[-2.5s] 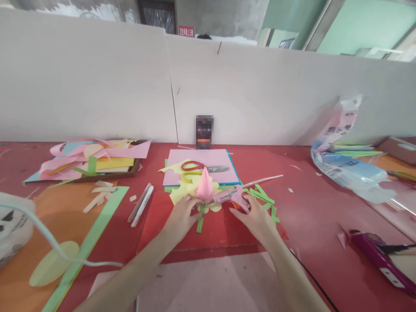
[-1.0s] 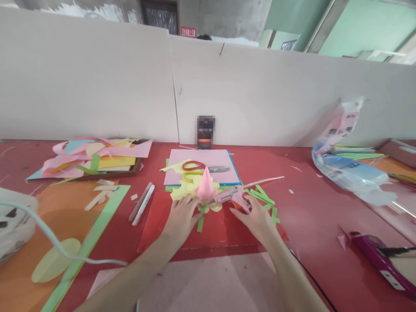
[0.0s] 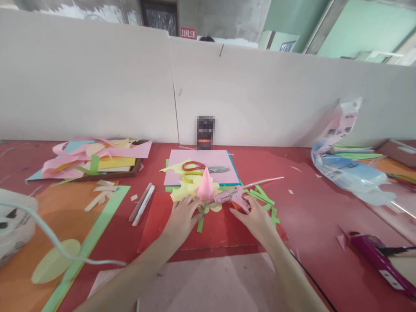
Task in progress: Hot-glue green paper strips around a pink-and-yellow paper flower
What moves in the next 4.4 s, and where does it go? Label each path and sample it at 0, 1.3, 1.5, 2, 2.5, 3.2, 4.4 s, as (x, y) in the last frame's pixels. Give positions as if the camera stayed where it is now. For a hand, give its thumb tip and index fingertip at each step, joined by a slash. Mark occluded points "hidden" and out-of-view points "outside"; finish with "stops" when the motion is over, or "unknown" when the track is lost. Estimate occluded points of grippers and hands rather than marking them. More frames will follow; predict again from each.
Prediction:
pink hot glue gun: (234, 196) (234, 196) (234, 196) (235, 196) (233, 196) (234, 196) (242, 189)
left hand: (201, 213)/(204, 210) (202, 213)/(204, 209) (203, 213)/(206, 207) (202, 213)/(207, 204) (203, 213)/(205, 206) (201, 214)/(203, 207) (204, 165)/(207, 166)
right hand: (235, 208)/(241, 199) (235, 207)/(241, 199) (235, 207)/(241, 199) (235, 208)/(241, 200) (236, 208)/(240, 201) (236, 208)/(240, 201) (244, 202)/(246, 196)

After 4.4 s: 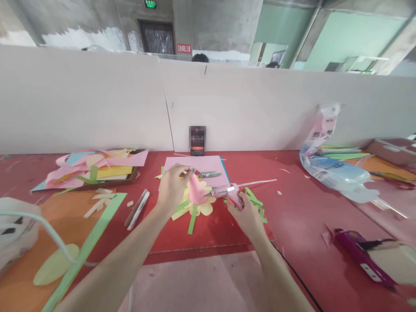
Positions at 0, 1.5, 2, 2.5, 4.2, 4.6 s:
pink hot glue gun: (230, 192) (237, 187) (246, 183) (247, 183) (234, 188) (227, 192)
green paper strip: (181, 210) (170, 194) (174, 196) stops
green paper strip: (192, 221) hidden (177, 210) (177, 210) hidden (181, 208)
left hand: (192, 170)/(194, 171) (200, 203)/(203, 205) (221, 204)/(226, 193) unknown
right hand: (231, 203)/(234, 197) (234, 197)/(242, 192) (240, 193)/(249, 190) (241, 194)/(249, 190) (230, 199)/(239, 193) (225, 204)/(233, 197)

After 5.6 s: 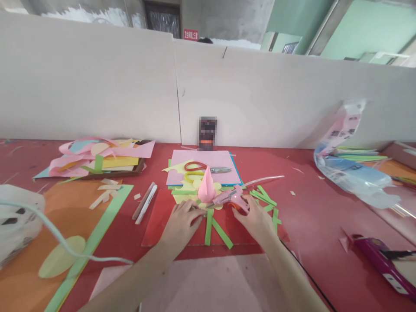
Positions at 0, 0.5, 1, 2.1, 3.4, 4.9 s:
pink hot glue gun: (233, 197) (233, 197) (234, 196) (234, 195) (238, 191) (244, 190)
green paper strip: (209, 227) (209, 227) (209, 227) (209, 227) (209, 227) (205, 212)
left hand: (200, 217)/(207, 214) (196, 216)/(207, 218) (195, 216)/(207, 218) (195, 216)/(207, 220) (212, 234)/(209, 227) (198, 219)/(205, 220)
right hand: (237, 208)/(241, 201) (238, 209)/(241, 201) (239, 208)/(241, 201) (235, 208)/(240, 201) (239, 204)/(244, 197) (242, 200)/(249, 196)

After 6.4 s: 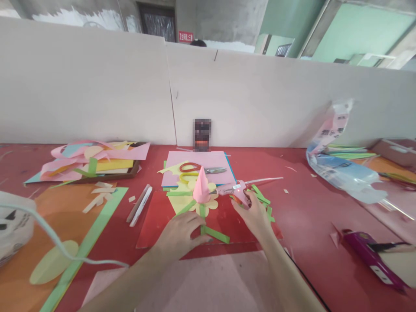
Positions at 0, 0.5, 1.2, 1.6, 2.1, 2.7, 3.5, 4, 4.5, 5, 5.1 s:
left hand: (208, 235)/(205, 228) (201, 221)/(207, 214) (200, 223)/(202, 213) (199, 224)/(202, 211) (200, 224)/(204, 208) (200, 222)/(205, 208) (201, 222)/(204, 209) (217, 241)/(213, 212) (219, 243)/(212, 213) (218, 242)/(211, 213) (216, 237)/(211, 212)

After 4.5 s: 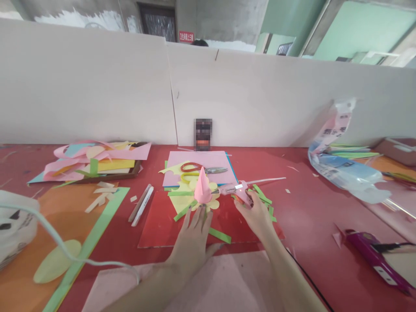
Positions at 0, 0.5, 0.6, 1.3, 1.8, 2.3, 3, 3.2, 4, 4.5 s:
green paper strip: (181, 193) (181, 193) (181, 193) (181, 193) (181, 193) (182, 194) (182, 194) (181, 193) (182, 194) (169, 191)
green paper strip: (184, 211) (184, 211) (184, 211) (194, 204) (190, 207) hidden hidden hidden hidden hidden
left hand: (221, 243)/(213, 213) (220, 242)/(213, 213) (217, 237)/(212, 212) (195, 212)/(198, 212) (193, 209)/(194, 209) (206, 196)/(198, 204) (201, 201)/(199, 206) (200, 204)/(198, 209) (208, 214)/(209, 217) (207, 175)/(206, 173)

